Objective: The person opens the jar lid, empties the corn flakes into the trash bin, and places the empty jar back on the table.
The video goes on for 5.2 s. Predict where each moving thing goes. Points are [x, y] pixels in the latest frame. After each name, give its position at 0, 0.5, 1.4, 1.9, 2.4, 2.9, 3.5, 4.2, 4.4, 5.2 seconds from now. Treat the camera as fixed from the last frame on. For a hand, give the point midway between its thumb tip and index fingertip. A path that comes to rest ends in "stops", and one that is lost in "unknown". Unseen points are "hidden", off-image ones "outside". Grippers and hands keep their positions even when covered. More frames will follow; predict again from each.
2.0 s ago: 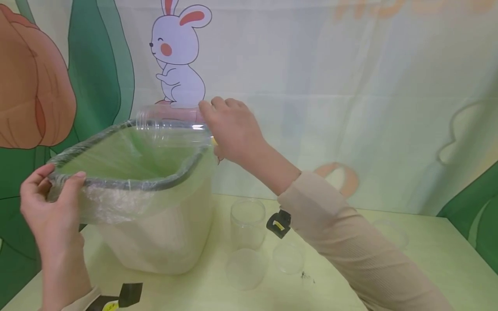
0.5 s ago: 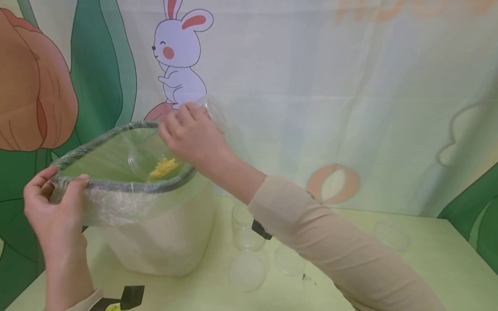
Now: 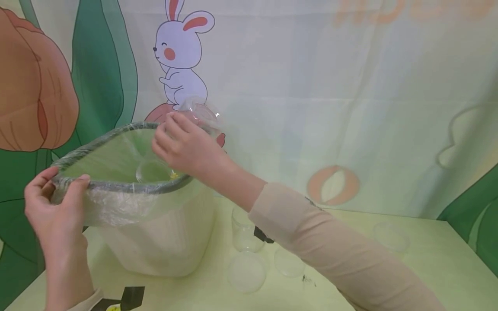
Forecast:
tall clear plastic jar: [181, 145] [171, 145] [181, 138] [189, 131] [222, 136] [254, 142] [276, 159] [294, 178] [297, 180] [305, 195]
right hand: [175, 137] [185, 128] [194, 118] [214, 120] [248, 127] [271, 146] [293, 166] [305, 187] [306, 192] [308, 206]

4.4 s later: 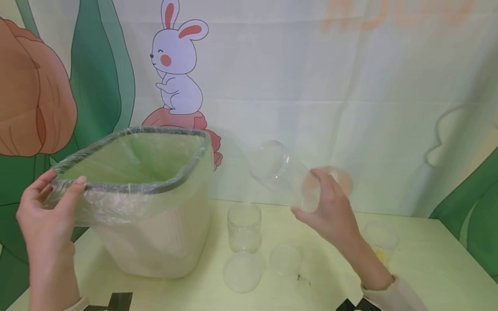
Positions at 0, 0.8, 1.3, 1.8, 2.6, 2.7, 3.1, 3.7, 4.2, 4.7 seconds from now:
tall clear plastic jar: [289, 176] [298, 191] [301, 195] [300, 201] [291, 206] [290, 206] [289, 206] [286, 207] stops
right hand: [299, 188] [302, 202] [302, 206] [297, 209] [289, 209] stops

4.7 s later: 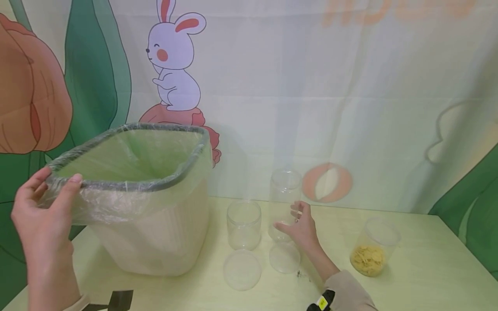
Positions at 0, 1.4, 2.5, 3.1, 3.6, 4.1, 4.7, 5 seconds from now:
right hand: [283, 208] [291, 211] [319, 219] [352, 225] [375, 229] [388, 226] [388, 228] [386, 230]

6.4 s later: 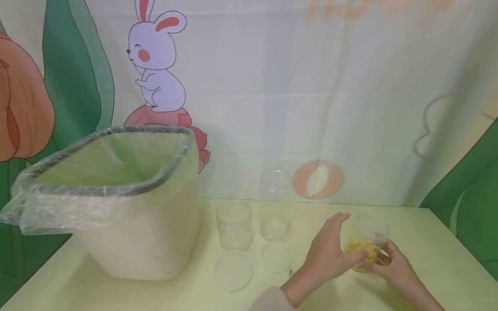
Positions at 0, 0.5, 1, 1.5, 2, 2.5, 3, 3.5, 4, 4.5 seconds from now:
clear jar of corn flakes: [366, 244] [366, 243] [367, 246] [366, 248] [363, 251] [364, 252] [372, 257] [378, 260] [380, 255] [383, 256]
clear round jar lid: [371, 226] [371, 225] [371, 227] [368, 229] [359, 227] [353, 227] [356, 236] [360, 240] [360, 234] [362, 235]
left hand: [350, 224] [359, 222] [361, 219] [360, 220] [353, 219] [347, 220] [350, 227] [351, 233] [350, 226] [351, 227]
right hand: [358, 239] [355, 239] [355, 240] [356, 239] [352, 241] [356, 245] [364, 249] [369, 252] [372, 247] [374, 247]

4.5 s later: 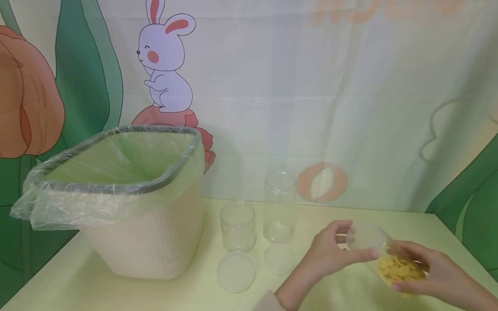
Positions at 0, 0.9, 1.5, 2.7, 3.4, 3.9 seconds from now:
clear jar of corn flakes: [388, 262] [391, 267] [394, 266] [393, 264] [397, 263] [405, 262]
clear round jar lid: [367, 240] [369, 248] [370, 247] [364, 240] [352, 234] [338, 237]
left hand: [355, 231] [358, 238] [357, 235] [353, 232] [344, 227] [337, 228]
right hand: [378, 252] [382, 258] [383, 256] [382, 254] [385, 255] [394, 253]

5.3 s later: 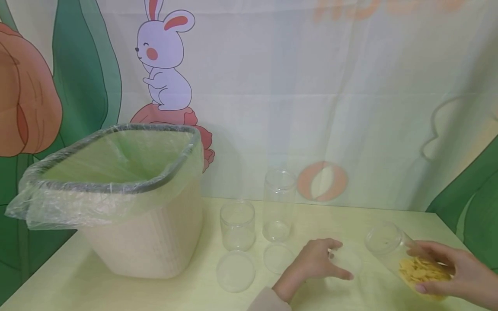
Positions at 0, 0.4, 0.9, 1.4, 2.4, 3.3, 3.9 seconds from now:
clear round jar lid: [344, 261] [342, 271] [340, 280] [342, 284] stops
left hand: [339, 251] [338, 258] [337, 266] [339, 271] [340, 255] [333, 231] [318, 214]

